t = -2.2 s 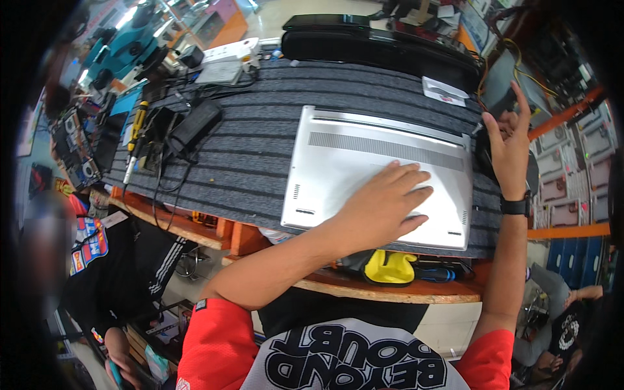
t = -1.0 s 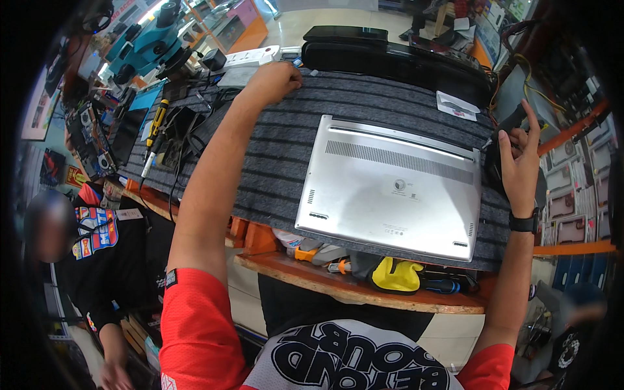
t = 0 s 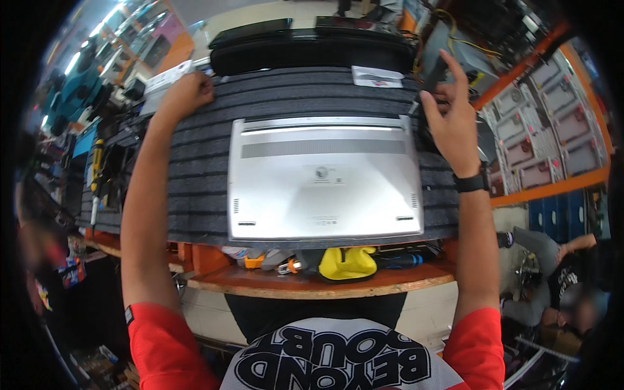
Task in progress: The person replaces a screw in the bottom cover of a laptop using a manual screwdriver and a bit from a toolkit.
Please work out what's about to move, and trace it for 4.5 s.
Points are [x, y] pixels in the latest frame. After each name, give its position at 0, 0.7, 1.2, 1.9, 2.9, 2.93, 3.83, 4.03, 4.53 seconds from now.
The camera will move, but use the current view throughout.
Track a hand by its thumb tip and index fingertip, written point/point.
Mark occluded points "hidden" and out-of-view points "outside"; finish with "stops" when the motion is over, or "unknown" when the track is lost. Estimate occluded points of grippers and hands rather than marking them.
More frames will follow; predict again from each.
left hand: [207, 96]/[204, 92] [213, 93]/[209, 91] [243, 124]/[234, 108] [239, 131]/[234, 114] stops

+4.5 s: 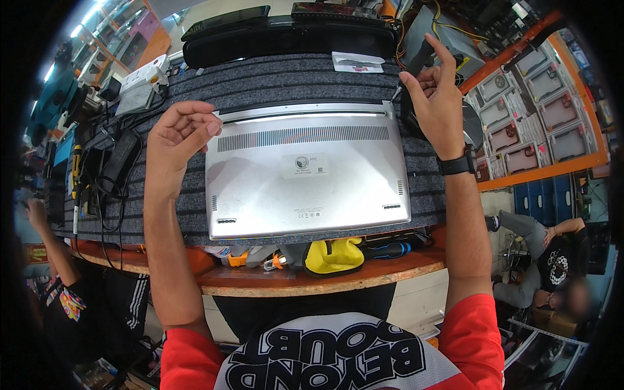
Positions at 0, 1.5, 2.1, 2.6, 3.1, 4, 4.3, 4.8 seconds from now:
black-handled screwdriver: [414, 66] [415, 66] [416, 66] [416, 66] [417, 66] [417, 66] [433, 68] [345, 80]
left hand: [214, 124]/[209, 109] [211, 121]/[211, 108] [212, 123]/[209, 108] [213, 123]/[210, 108] [213, 123]/[211, 109] [213, 122]/[211, 109] [218, 125]/[218, 112] [255, 142]/[257, 125]
right hand: [404, 75]/[429, 39] [406, 76]/[430, 39] [407, 76]/[430, 38] [408, 76]/[431, 39] [408, 77]/[431, 39] [411, 79]/[435, 40] [424, 79]/[458, 43] [332, 111]/[421, 2]

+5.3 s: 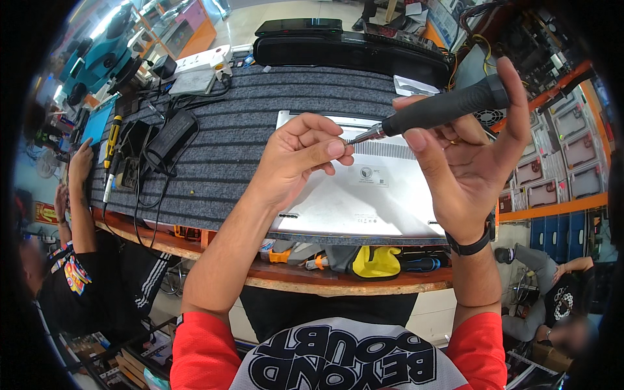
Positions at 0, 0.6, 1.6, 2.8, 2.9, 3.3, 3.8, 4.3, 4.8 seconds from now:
black-handled screwdriver: [434, 110] [416, 91] [405, 87] [403, 86] [402, 86] [403, 86] [404, 86] [409, 86] [403, 86]
tiny screw: [347, 143] [344, 136] [383, 121] hidden hidden hidden hidden hidden hidden
right hand: [415, 134]/[501, 62] [399, 107]/[461, 43] [399, 101]/[414, 53] [398, 100]/[413, 52] [397, 100]/[414, 52] [398, 100]/[414, 51] [399, 98]/[418, 52] [406, 95]/[425, 53] [397, 99]/[411, 52]

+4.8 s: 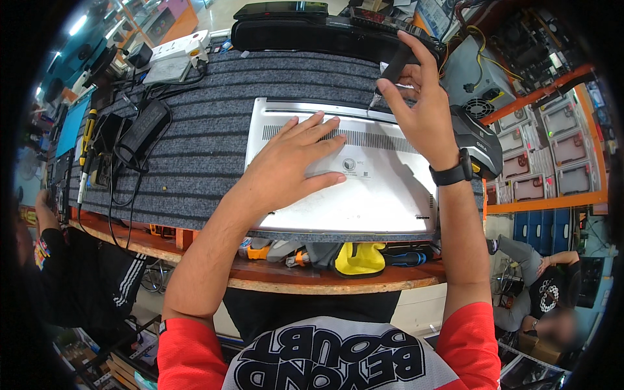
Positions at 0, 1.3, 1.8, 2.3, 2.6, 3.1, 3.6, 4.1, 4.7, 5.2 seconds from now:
right hand: [384, 85]/[402, 37] [392, 76]/[395, 67] [393, 76]/[397, 70] [393, 76]/[399, 73] [390, 73]/[398, 71] [385, 73]/[382, 63] [384, 73]/[391, 65] [388, 73]/[403, 65] stops

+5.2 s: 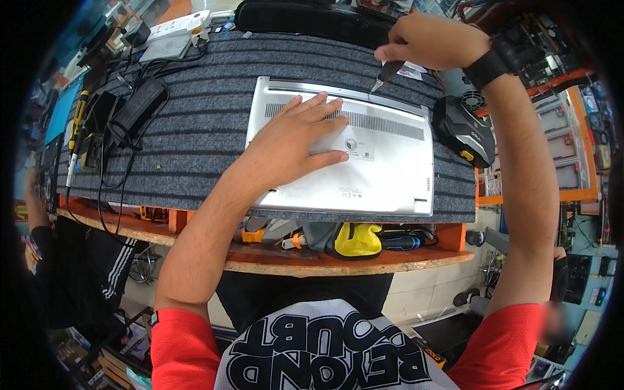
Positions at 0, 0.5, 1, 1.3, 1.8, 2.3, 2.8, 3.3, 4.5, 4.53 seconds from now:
black-handled screwdriver: [391, 65] [391, 66] [390, 64] [390, 65] [389, 64] [414, 48] [411, 144] [395, 152] [359, 185] [359, 185]
right hand: [390, 60]/[403, 52] [393, 60]/[403, 51] [392, 56]/[403, 51] [398, 60]/[399, 51] [390, 63]/[397, 54] [423, 55]/[419, 43] [427, 146]/[408, 135] [410, 151]/[389, 148] [367, 201]/[352, 184] [367, 202]/[352, 183]

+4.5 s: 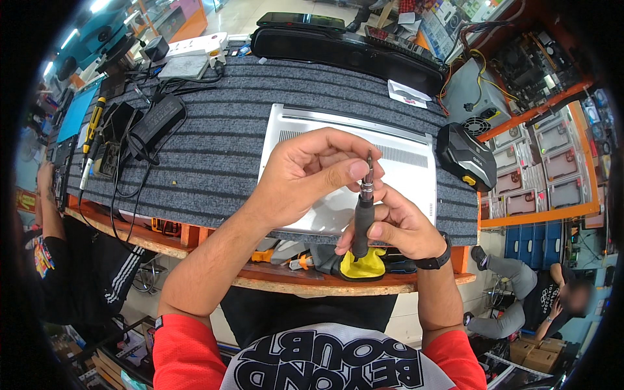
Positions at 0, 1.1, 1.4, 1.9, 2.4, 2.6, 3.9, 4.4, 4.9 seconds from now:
black-handled screwdriver: [365, 211] [366, 210] [368, 211] [370, 211] [372, 190] [378, 189] [419, 182] [413, 181] [413, 183]
left hand: [362, 168]/[370, 153] [362, 168]/[370, 139] [363, 170]/[371, 139] [363, 170]/[370, 143] [363, 185]/[371, 165] [368, 198]/[377, 184] [338, 161]/[345, 149] [335, 155]/[342, 147] [345, 161]/[342, 170]
right hand: [371, 226]/[358, 209] [354, 243]/[359, 215] [353, 246]/[359, 213] [352, 249]/[362, 214] [362, 207]/[367, 181] [370, 190]/[376, 168] [419, 199]/[435, 175] stops

